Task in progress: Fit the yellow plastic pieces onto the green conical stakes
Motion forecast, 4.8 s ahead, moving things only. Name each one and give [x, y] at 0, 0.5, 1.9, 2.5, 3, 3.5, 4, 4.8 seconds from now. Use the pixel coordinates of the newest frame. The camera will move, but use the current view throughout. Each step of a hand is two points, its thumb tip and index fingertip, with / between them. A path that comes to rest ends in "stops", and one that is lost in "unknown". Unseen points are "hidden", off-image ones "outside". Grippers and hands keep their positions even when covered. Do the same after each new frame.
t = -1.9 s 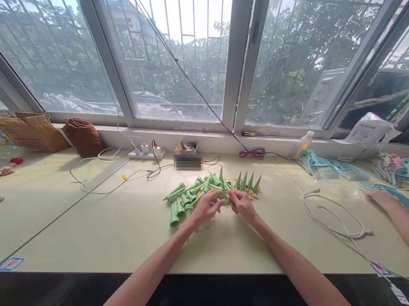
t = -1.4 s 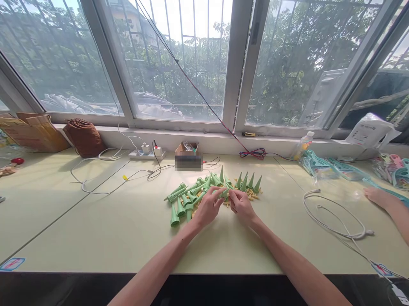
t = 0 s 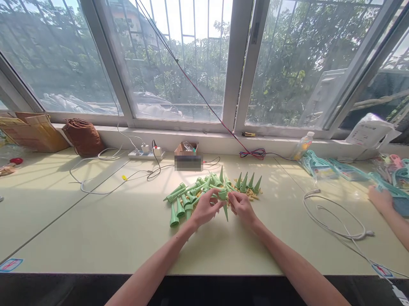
green conical plastic stake: [225, 205] [225, 200] [226, 193] [226, 194] [227, 201] [225, 204] [226, 197] [225, 197]
left hand: [228, 201]/[223, 196] [222, 203]/[227, 199] [226, 201]/[226, 197] [223, 193]/[222, 194] [228, 196]/[223, 205] [228, 202]/[223, 199] [226, 203]/[226, 198] [223, 193]/[222, 205]

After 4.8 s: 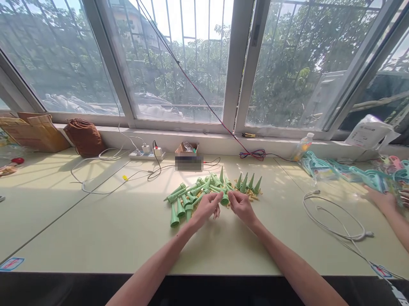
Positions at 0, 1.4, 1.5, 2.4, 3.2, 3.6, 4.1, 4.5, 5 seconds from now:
left hand: [224, 193]/[222, 205] [223, 195]/[221, 203] [225, 195]/[222, 206] [224, 202]/[227, 199] [224, 195]/[223, 201] [226, 199]/[226, 198] [225, 198]/[227, 196] [223, 201]/[225, 195] [224, 204]/[228, 197]
right hand: [229, 193]/[233, 204] [230, 190]/[233, 202] [229, 191]/[233, 203] [228, 192]/[234, 206] [228, 193]/[233, 204] [228, 193]/[232, 206] [226, 195]/[231, 207] [222, 201]/[233, 211] [221, 202]/[227, 213]

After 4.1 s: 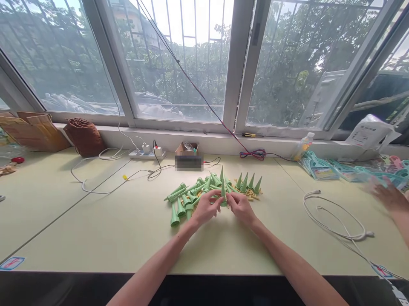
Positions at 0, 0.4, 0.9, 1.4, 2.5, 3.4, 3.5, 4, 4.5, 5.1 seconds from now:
left hand: [226, 198]/[227, 196] [223, 200]/[226, 194] [225, 203]/[228, 197] [224, 199]/[227, 200] [224, 197]/[227, 200] [223, 195]/[225, 197] [224, 196]/[224, 198] [222, 201]/[225, 200] [222, 200]/[223, 201] [221, 191]/[218, 194]
right hand: [226, 194]/[231, 206] [222, 201]/[233, 210] [222, 202]/[227, 212] [221, 203]/[228, 212] [222, 203]/[229, 212] [224, 198]/[231, 210] [225, 197]/[231, 209] [226, 195]/[229, 206] [228, 194]/[229, 205] [236, 187]/[235, 198]

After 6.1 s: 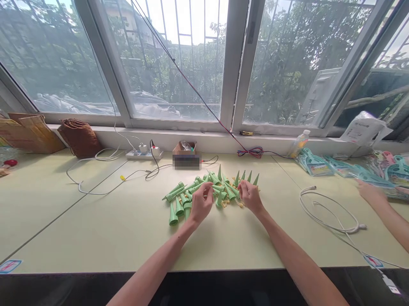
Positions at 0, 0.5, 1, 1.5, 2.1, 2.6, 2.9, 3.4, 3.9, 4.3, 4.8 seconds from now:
small yellow plastic piece: hidden hidden [238, 201] [238, 200] [234, 193] [227, 193] [226, 194] [226, 195] [226, 197] stops
left hand: [214, 188]/[215, 187] [224, 197]/[222, 197] [223, 198]/[216, 205] [223, 198]/[215, 205] [223, 197]/[215, 205] [219, 190]/[213, 198] [220, 190]/[213, 199] stops
right hand: [242, 181]/[239, 191] [235, 192]/[237, 196] [242, 204]/[242, 204] [241, 204]/[241, 207] [235, 192]/[236, 195] [229, 194]/[229, 197] [228, 194]/[228, 197] [228, 197]/[228, 200] stops

